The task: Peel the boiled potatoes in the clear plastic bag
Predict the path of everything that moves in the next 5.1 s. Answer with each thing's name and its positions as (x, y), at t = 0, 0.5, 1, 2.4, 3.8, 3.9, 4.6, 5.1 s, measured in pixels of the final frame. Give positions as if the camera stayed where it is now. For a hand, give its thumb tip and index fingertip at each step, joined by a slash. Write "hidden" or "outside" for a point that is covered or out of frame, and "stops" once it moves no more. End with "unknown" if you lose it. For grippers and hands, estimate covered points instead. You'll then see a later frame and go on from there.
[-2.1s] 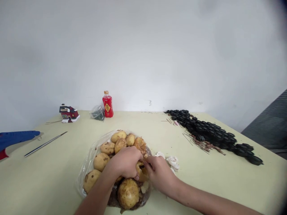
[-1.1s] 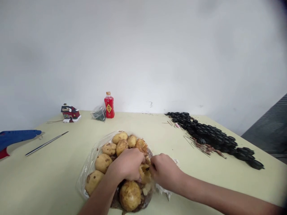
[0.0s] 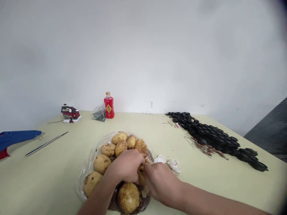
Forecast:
small dark blade: (145, 173) (147, 170) (146, 177) hidden (149, 178) (149, 179) (151, 174) (149, 177)
right hand: (147, 179)/(146, 178) (153, 174)/(154, 175) (151, 181)/(153, 183) (145, 181)/(147, 184) (156, 179)/(158, 186) (156, 179)/(159, 185) (154, 172)/(159, 179) (153, 174)/(149, 180)

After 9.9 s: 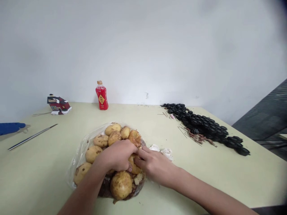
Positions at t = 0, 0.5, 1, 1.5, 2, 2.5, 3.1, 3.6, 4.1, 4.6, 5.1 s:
small dark blade: hidden hidden hidden (143, 165) hidden hidden (142, 167) (139, 160) (137, 162) (136, 164) (139, 167)
right hand: (141, 163)/(140, 165) (145, 165)/(142, 167) (152, 166)/(145, 170) (151, 163)/(150, 170) (140, 162)/(140, 164) (143, 164)/(144, 167) (146, 163)/(147, 172) (141, 156)/(144, 165) (143, 163)/(140, 168) (141, 161)/(141, 166) (142, 164)/(143, 170)

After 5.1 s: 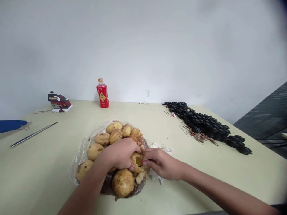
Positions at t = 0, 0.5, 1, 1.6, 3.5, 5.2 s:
left hand: (132, 172)/(138, 161) (132, 171)/(139, 160) (132, 171)/(137, 161) (132, 170)/(139, 160) (132, 171)/(138, 159) (127, 168)/(141, 156)
right hand: (144, 162)/(145, 168) (145, 161)/(146, 166) (146, 165)/(146, 168) (148, 163)/(149, 170) (144, 164)/(141, 168) (151, 161)/(149, 166)

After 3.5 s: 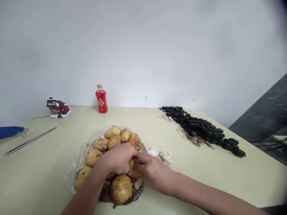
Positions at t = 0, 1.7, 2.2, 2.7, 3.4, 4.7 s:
hollowed-out potato: (135, 168) (134, 165) (135, 166) (136, 166) (136, 166) (139, 156)
small dark blade: hidden (142, 165) (141, 166) (141, 162) (140, 162) (143, 154)
left hand: (131, 177)/(138, 164) (126, 174)/(140, 161) unknown
right hand: (143, 169)/(141, 173) (150, 165)/(148, 171) (148, 164)/(144, 167) (147, 162)/(145, 164) (145, 161)/(143, 165) (150, 154)/(145, 156)

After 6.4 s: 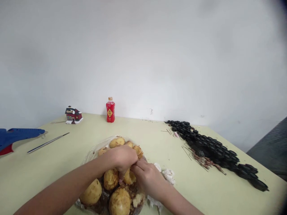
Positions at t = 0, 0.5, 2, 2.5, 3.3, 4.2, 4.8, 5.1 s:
hollowed-out potato: (130, 176) (129, 175) (130, 179) (133, 181) (132, 183) (131, 183) (134, 181) (134, 180)
left hand: (125, 189)/(127, 167) (126, 190)/(123, 167) (120, 182)/(123, 171) (127, 187)/(128, 175) (127, 189)/(129, 174) (126, 186)/(129, 173) (125, 184)/(130, 172) (126, 186)/(129, 173)
right hand: (137, 171)/(134, 177) (139, 173)/(134, 178) (140, 181)/(136, 186) (140, 180)/(136, 185) (140, 181)/(136, 186) (137, 180)/(135, 187) (140, 188)/(140, 193) (140, 187)/(139, 192)

